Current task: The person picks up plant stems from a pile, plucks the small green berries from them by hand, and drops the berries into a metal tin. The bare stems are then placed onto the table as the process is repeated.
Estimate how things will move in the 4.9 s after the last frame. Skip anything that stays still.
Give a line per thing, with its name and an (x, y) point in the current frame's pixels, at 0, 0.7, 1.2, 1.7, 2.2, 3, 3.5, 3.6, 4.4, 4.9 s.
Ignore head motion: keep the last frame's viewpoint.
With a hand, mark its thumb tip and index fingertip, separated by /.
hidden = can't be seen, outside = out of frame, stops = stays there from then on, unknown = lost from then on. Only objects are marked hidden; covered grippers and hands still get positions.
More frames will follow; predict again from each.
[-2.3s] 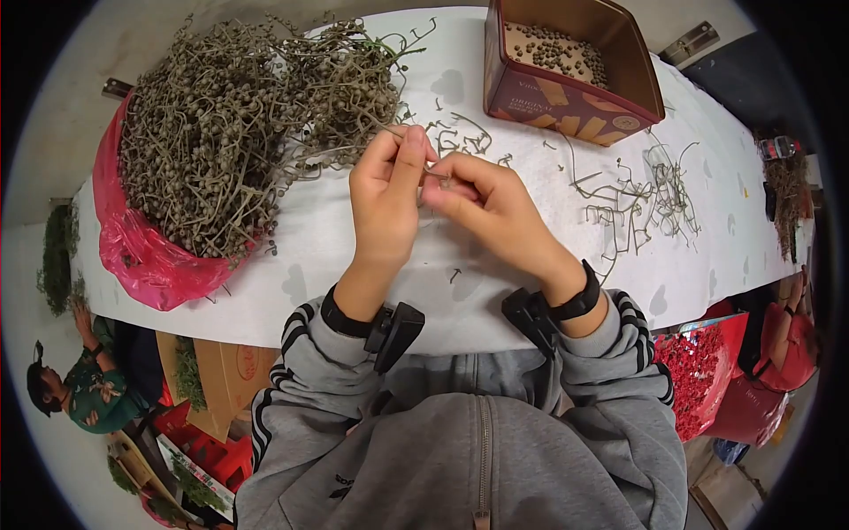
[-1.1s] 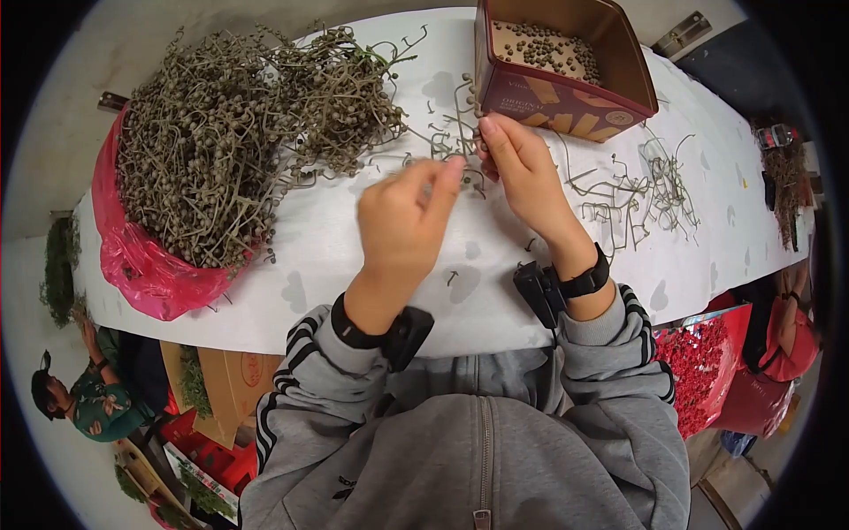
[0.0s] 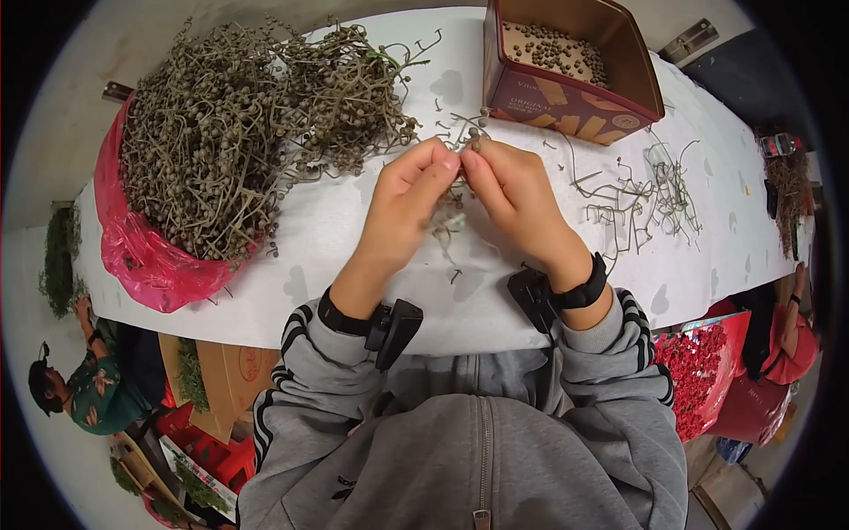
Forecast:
branching plant stem with small green berries: (455, 185) (454, 195) (451, 200) (448, 184) (448, 176) (448, 218) (466, 195) (446, 221) (439, 217) (437, 218)
left hand: (445, 154)/(453, 178) (455, 157)/(467, 177) (431, 155)/(441, 181) (415, 137)/(427, 151) (461, 171)/(446, 125) (463, 166)/(468, 187) (445, 161)/(459, 185) (447, 158)/(460, 185) (447, 143)/(467, 118) (455, 160)/(464, 172)
right hand: (459, 161)/(476, 173) (470, 143)/(465, 180) (466, 150)/(460, 180) (535, 110)/(519, 137) (485, 147)/(489, 142) (476, 170)/(475, 159) (473, 169)/(478, 177) (502, 143)/(497, 152) (615, 39)/outside (471, 175)/(448, 149)

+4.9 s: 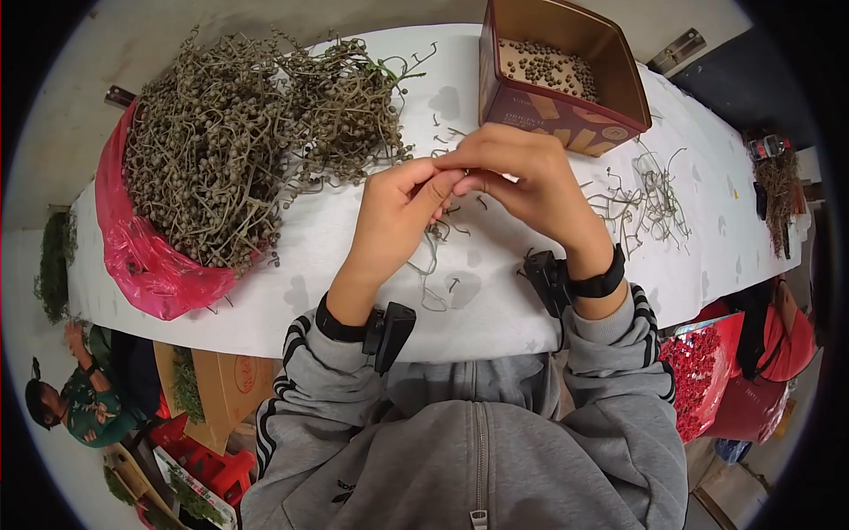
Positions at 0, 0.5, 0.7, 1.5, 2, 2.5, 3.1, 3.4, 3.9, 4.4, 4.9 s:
branching plant stem with small green berries: (438, 228) (435, 242) (437, 240) (422, 180) (416, 201) (414, 204) (413, 204) (410, 193) (438, 207) (454, 219) (456, 219)
left hand: (454, 173)/(462, 184) (459, 175)/(472, 193) (458, 176)/(469, 198) (448, 176)/(469, 207) (373, 140)/(392, 146) (378, 158)/(378, 161) (410, 175)/(404, 158) (415, 183)/(408, 156) (450, 171)/(444, 143) (466, 184)/(474, 181) (460, 187)/(460, 193)
right hand: (469, 187)/(448, 162) (473, 187)/(475, 170) (466, 190)/(471, 173) (461, 186)/(477, 194) (601, 76)/(601, 66) (448, 168)/(429, 151) (468, 151)/(462, 138) (439, 181)/(428, 160) (460, 166)/(461, 153) (466, 180)/(466, 143) (452, 198)/(465, 176)

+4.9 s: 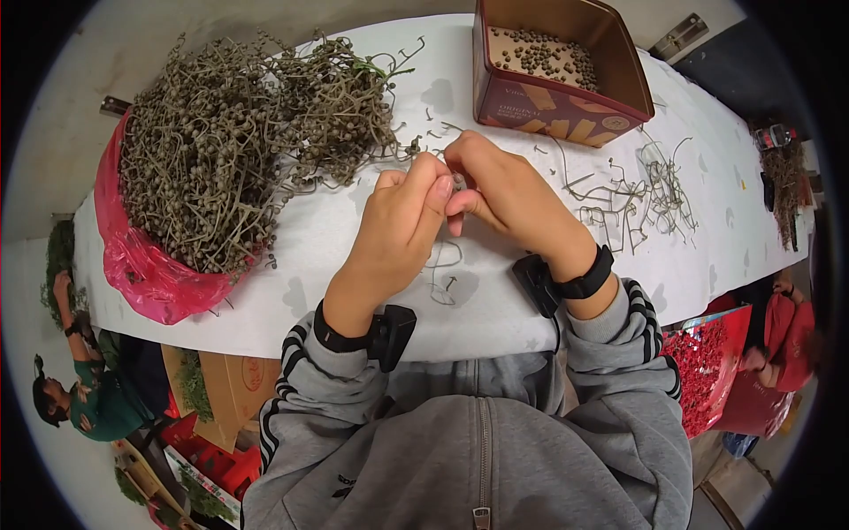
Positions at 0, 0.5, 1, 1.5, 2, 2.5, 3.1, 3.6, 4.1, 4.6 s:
branching plant stem with small green berries: (446, 219) (455, 223) (424, 215) (428, 211) (463, 181) (452, 214) (462, 207) (449, 216) (444, 194) (458, 207)
left hand: (448, 186)/(450, 191) (444, 176)/(454, 193) (425, 160)/(430, 149) (425, 164)/(424, 159) (407, 154)/(420, 176) (442, 172)/(438, 170) (425, 176)/(434, 201) (449, 180)/(446, 182) (428, 177)/(426, 194) (442, 178)/(447, 201)
right hand: (440, 198)/(455, 174) (451, 180)/(458, 182) (446, 166)/(446, 154) (432, 188)/(431, 181) (504, 125)/(492, 146) (452, 175)/(458, 174) (464, 168)/(469, 179) (452, 181)/(461, 169) (438, 197)/(451, 170) (445, 201)/(462, 190)

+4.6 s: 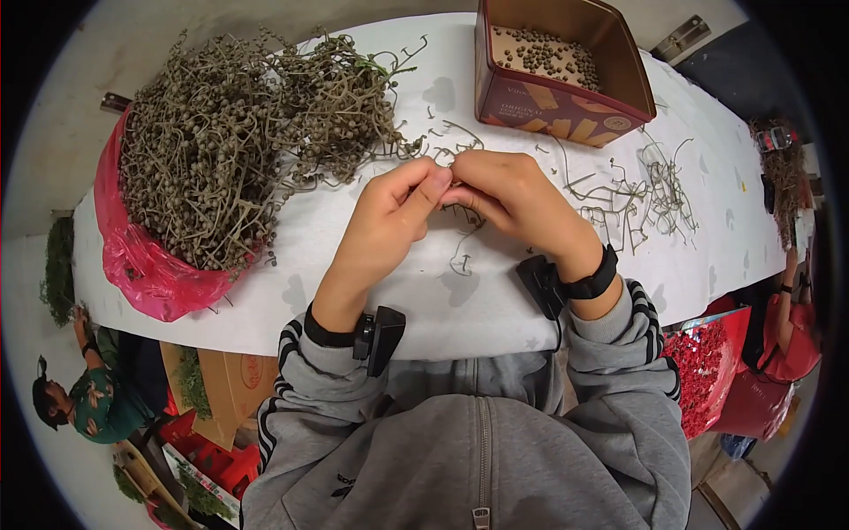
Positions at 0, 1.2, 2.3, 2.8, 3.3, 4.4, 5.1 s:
branching plant stem with small green berries: (459, 205) (437, 159) (444, 163) (439, 154) (437, 168) stops
left hand: (443, 176)/(448, 200) (431, 162)/(449, 189) (423, 150)/(441, 160) (425, 151)/(453, 184) (404, 159)/(436, 192) (435, 167)/(449, 193) (418, 156)/(449, 193)
right hand: (445, 199)/(463, 188) (452, 177)/(457, 177) (483, 170)/(485, 161) (479, 175)/(491, 156) (454, 210)/(467, 175) (498, 134)/(487, 161) (461, 192)/(452, 173)

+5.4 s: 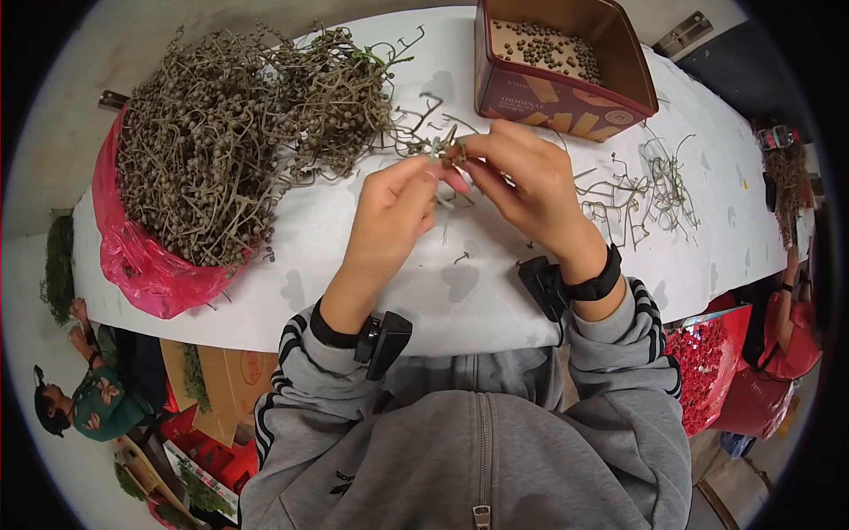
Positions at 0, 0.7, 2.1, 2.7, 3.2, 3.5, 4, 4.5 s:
branching plant stem with small green berries: (439, 148) (440, 136) (450, 181) (449, 171) (451, 152) (446, 149) stops
left hand: (437, 161)/(449, 191) (444, 163)/(459, 178) (454, 179)/(450, 175) (449, 181)/(438, 173) (410, 151)/(423, 171) (455, 172)/(448, 171) (437, 166)/(447, 186) (440, 163)/(444, 199)
right hand: (470, 164)/(464, 149) (459, 167)/(461, 152) (466, 193)/(462, 156) (473, 172)/(480, 170) (494, 139)/(499, 145) (468, 165)/(481, 162) (466, 184)/(463, 162) (463, 193)/(464, 184)

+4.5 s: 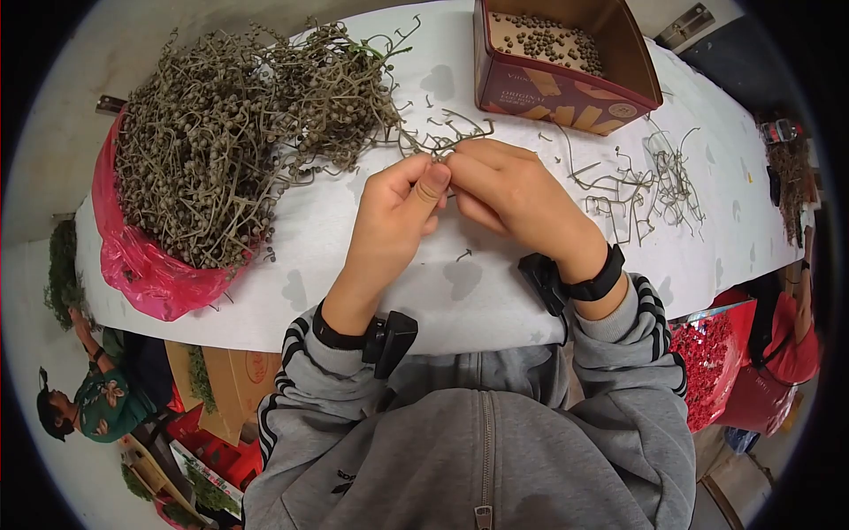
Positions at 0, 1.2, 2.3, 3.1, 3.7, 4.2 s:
branching plant stem with small green berries: (443, 143) (443, 139) (444, 129) (421, 133) (453, 138) (447, 127)
left hand: (438, 160)/(444, 197) (445, 169)/(457, 186) (412, 146)/(435, 164) (437, 164)/(454, 204) (421, 165)/(433, 200) (393, 144)/(422, 166)
right hand: (463, 190)/(463, 182) (451, 186)/(472, 185) (522, 89)/(509, 121) (441, 210)/(439, 164) (440, 197)/(444, 193) (458, 160)/(466, 152)

